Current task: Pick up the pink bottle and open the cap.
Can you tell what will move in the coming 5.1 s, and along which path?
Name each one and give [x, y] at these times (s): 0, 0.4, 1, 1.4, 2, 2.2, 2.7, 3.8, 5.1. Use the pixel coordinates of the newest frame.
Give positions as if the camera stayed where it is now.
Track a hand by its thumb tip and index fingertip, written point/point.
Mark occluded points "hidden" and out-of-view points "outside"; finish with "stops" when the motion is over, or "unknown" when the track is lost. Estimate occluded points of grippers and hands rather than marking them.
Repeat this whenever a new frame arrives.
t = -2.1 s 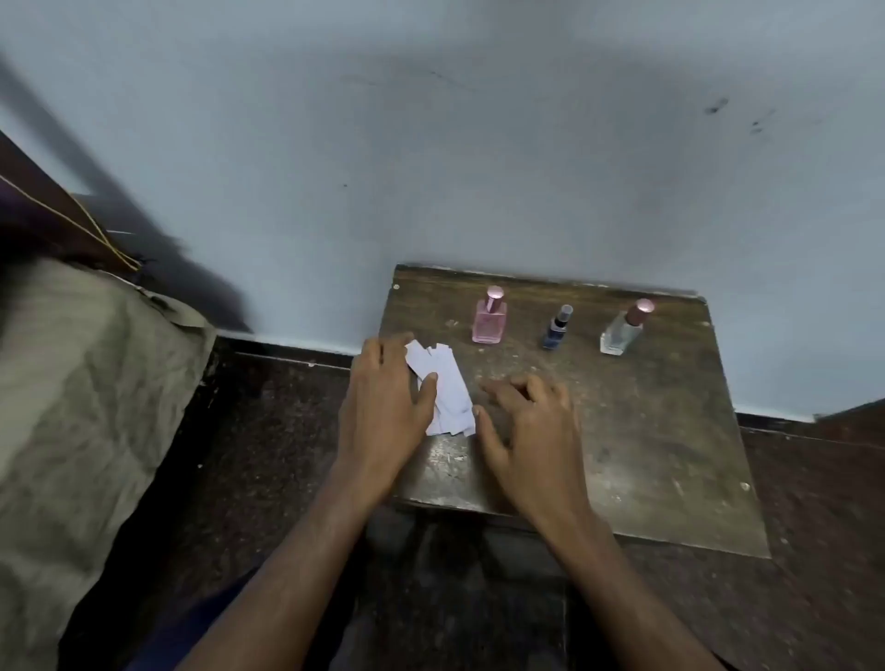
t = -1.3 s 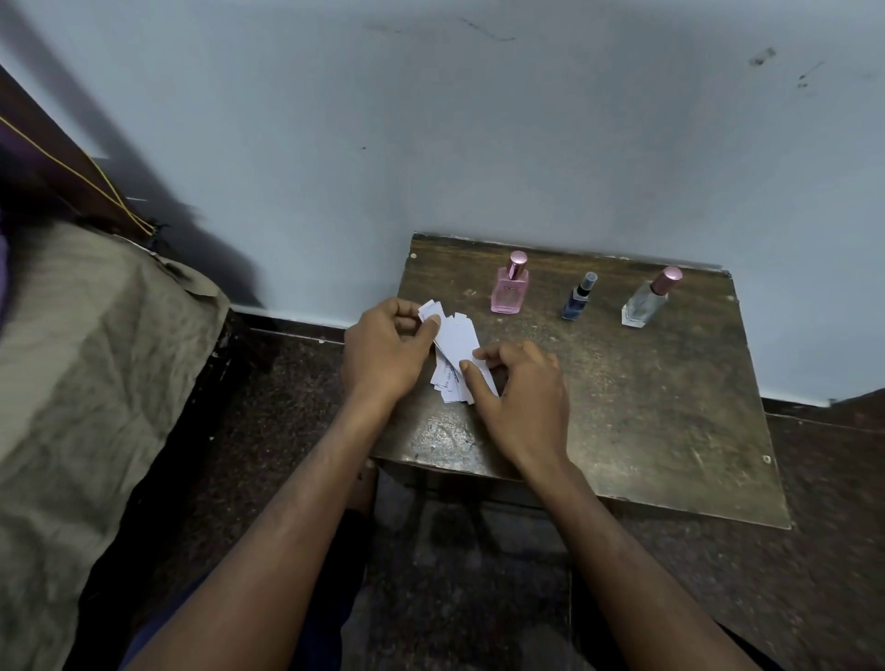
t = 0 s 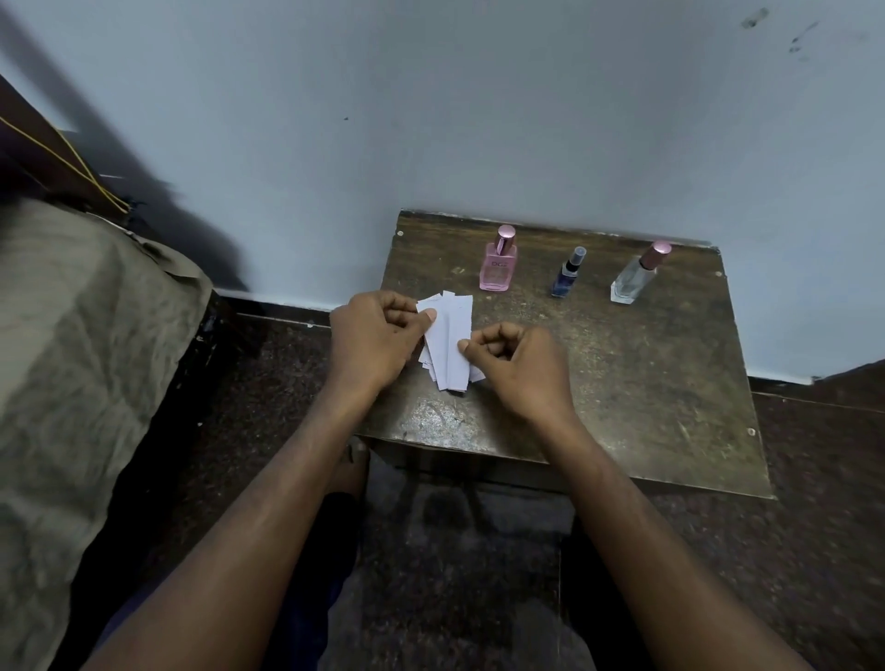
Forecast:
white paper strip: [459, 342] [465, 331] [455, 337] [513, 298] [515, 326] [529, 317] [591, 301] [504, 357] [496, 370]
white paper strip: [440, 340] [444, 345] [452, 352] [457, 357] [461, 317] [461, 319] [463, 312] hidden hidden
left hand: [429, 307]/[418, 311] [464, 316]/[470, 326] [464, 324]/[457, 327] [478, 324]/[480, 330] [480, 309]/[482, 319] [480, 308]/[483, 313] [473, 307]/[468, 311] [489, 350]/[409, 288] [481, 301]/[460, 257]
right hand: [465, 344]/[469, 349] [472, 331]/[485, 324] [477, 362]/[475, 351] [539, 292]/[544, 294] [489, 325]/[504, 310] [514, 307]/[516, 294] [566, 281]/[565, 279] [474, 388]/[512, 362] [496, 265]/[504, 234]

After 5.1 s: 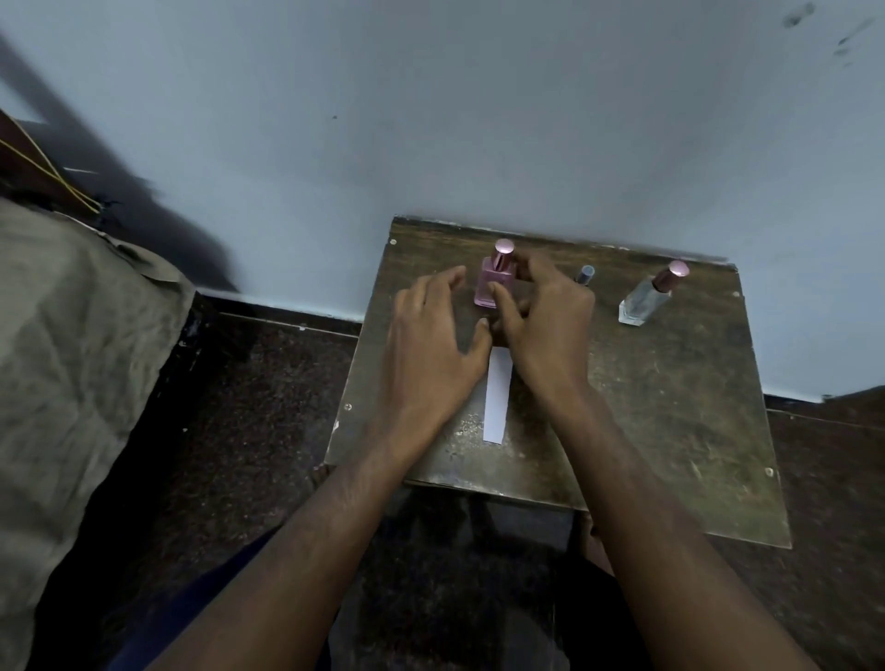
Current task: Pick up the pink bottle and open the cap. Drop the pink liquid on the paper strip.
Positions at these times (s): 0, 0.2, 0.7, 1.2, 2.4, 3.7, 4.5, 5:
pink glass perfume bottle: [494, 282] [489, 282] [500, 340] [526, 352] [566, 388] [671, 417] outside outside
shiny pink bottle cap: [502, 253] [502, 250] [524, 310] [595, 322] hidden [585, 388] stops
white paper strip: [496, 394] [496, 394] [496, 394] [496, 394] [496, 394] [509, 407] outside [472, 666]
left hand: [480, 325]/[458, 275] [481, 315]/[456, 258] [506, 352]/[497, 316] [520, 358]/[514, 322] [531, 361]/[527, 330] [495, 385]/[503, 369] outside outside/[430, 666]
right hand: [497, 285]/[507, 252] [496, 278]/[507, 253] [520, 329]/[528, 300] [583, 330]/[598, 336] [567, 333]/[539, 318] [633, 384]/[677, 332] outside outside

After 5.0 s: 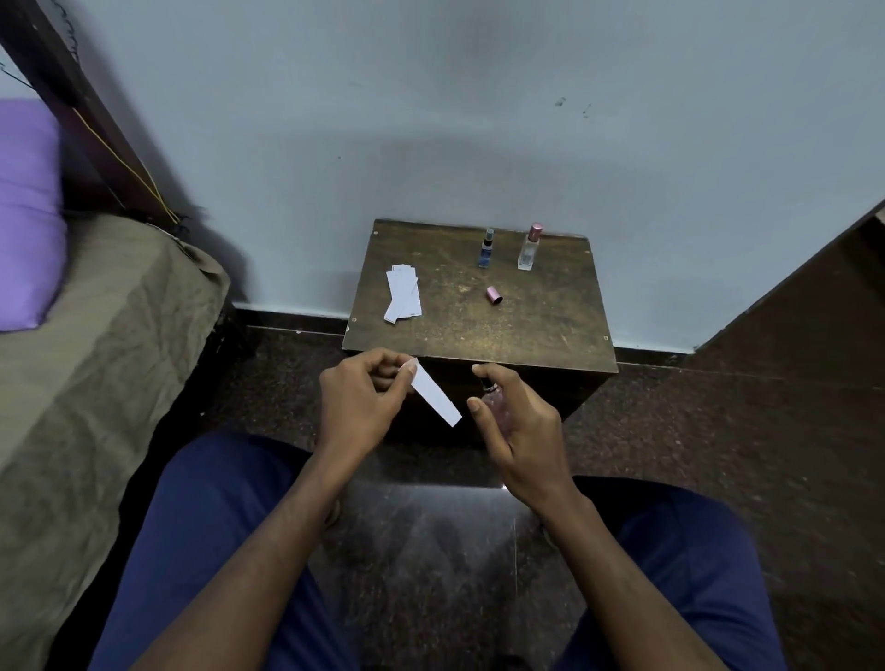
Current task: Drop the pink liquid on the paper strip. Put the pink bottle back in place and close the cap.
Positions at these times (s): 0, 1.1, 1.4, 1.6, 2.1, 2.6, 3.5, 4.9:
pink glass perfume bottle: [496, 408] [486, 408] [504, 412] [510, 412] [512, 420] [510, 421] [489, 336] [434, 246]
white paper strip: [434, 393] [428, 394] [427, 388] [421, 387] [420, 381] [415, 376] [440, 363] [436, 331]
left hand: [412, 363]/[412, 364] [412, 364]/[411, 366] [412, 359]/[410, 364] [409, 362]/[407, 366] [407, 358]/[407, 362] [409, 358]/[408, 361] [430, 336]/[430, 338] [437, 317]/[440, 314]
right hand: [475, 396]/[478, 367] [471, 396]/[465, 371] [490, 399]/[482, 379] [499, 398]/[492, 382] [502, 405]/[491, 388] [483, 420]/[508, 385] [485, 334]/[497, 310] [447, 295]/[447, 289]

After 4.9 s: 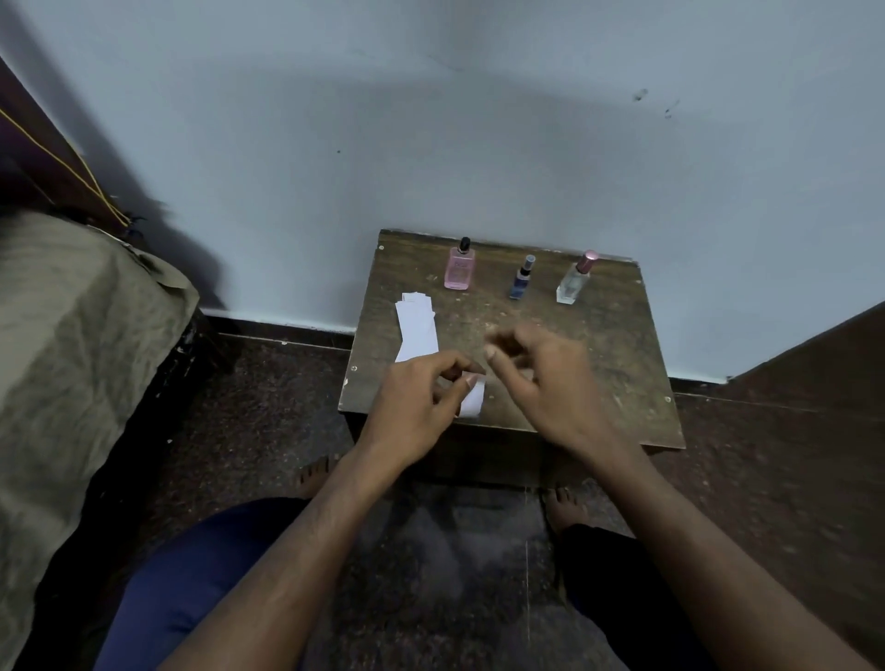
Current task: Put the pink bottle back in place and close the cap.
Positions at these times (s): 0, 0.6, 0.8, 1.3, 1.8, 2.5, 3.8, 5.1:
white paper strip: [473, 397] [497, 455] [515, 431] [522, 411] [570, 407] [549, 502] [523, 487] [526, 455]
left hand: [474, 375]/[478, 371] [503, 434]/[515, 385] [503, 414]/[514, 404] [479, 423]/[489, 418] [466, 409]/[468, 402] [475, 470]/[476, 384] [473, 465]/[474, 382] [478, 461]/[476, 381]
right hand: [491, 349]/[489, 337] [505, 438]/[503, 432] [542, 414]/[541, 410] [560, 407]/[560, 395] [593, 411]/[594, 409] [568, 501]/[576, 498] [552, 476]/[561, 474] [553, 457]/[562, 456]

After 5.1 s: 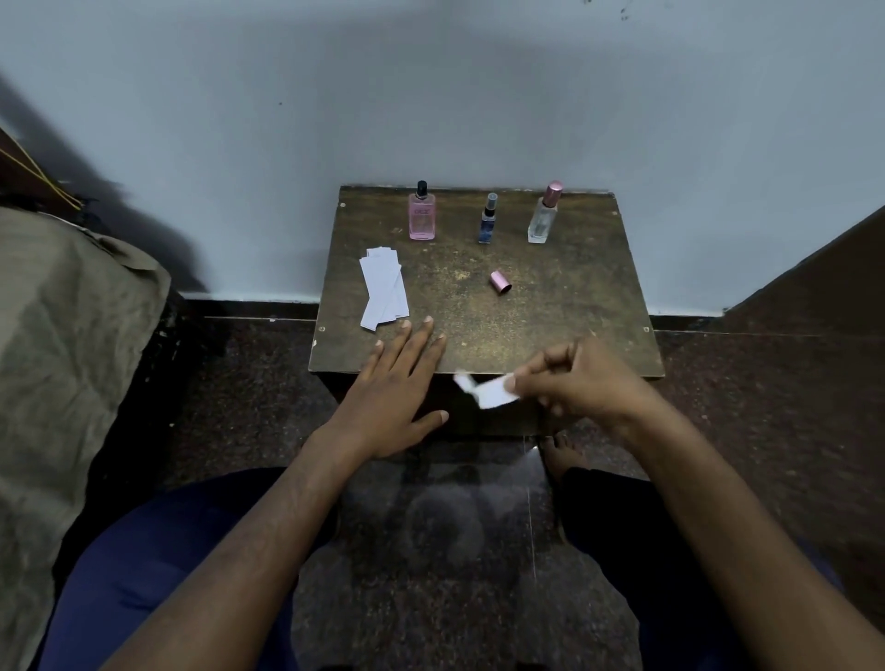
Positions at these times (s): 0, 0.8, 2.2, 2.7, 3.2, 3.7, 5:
white paper strip: [487, 393] [495, 389] [456, 338] [464, 348] [466, 349] [440, 332] [466, 384]
left hand: [447, 407]/[440, 330] [459, 369]/[466, 363] [422, 319]/[419, 317] [434, 341]/[434, 341] [435, 341]/[430, 339] [435, 332]/[436, 334] [441, 361]/[438, 364]
right hand: [513, 392]/[520, 390] [495, 370]/[487, 364] [487, 362]/[482, 360] [501, 353]/[500, 351] [506, 351]/[507, 350] [551, 301]/[539, 315] [514, 355]/[518, 342]

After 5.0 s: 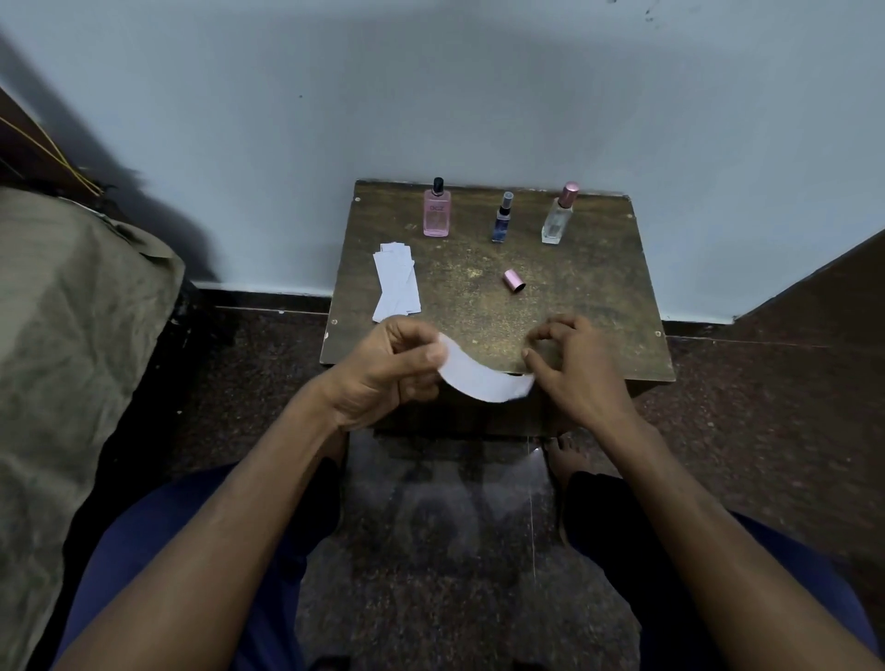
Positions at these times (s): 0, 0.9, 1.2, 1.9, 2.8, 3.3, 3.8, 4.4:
shiny pink bottle cap: [513, 279] [513, 279] [513, 279] [513, 279] [513, 279] [518, 271] [474, 184] [435, 166]
white paper strip: [481, 380] [479, 388] [482, 398] [491, 409] [460, 306] [460, 296] stops
left hand: [455, 358]/[451, 361] [467, 368]/[457, 371] [466, 367]/[460, 369] [475, 380]/[470, 380] [435, 274]/[440, 273] [456, 253]/[452, 244] [434, 219]/[416, 195] [434, 205]/[429, 180]
right hand: [524, 355]/[528, 342] [523, 358]/[528, 344] [522, 358]/[527, 343] [517, 332]/[508, 359] [498, 351]/[503, 370] [511, 277]/[509, 270] [476, 198]/[481, 189] [442, 174]/[443, 167]

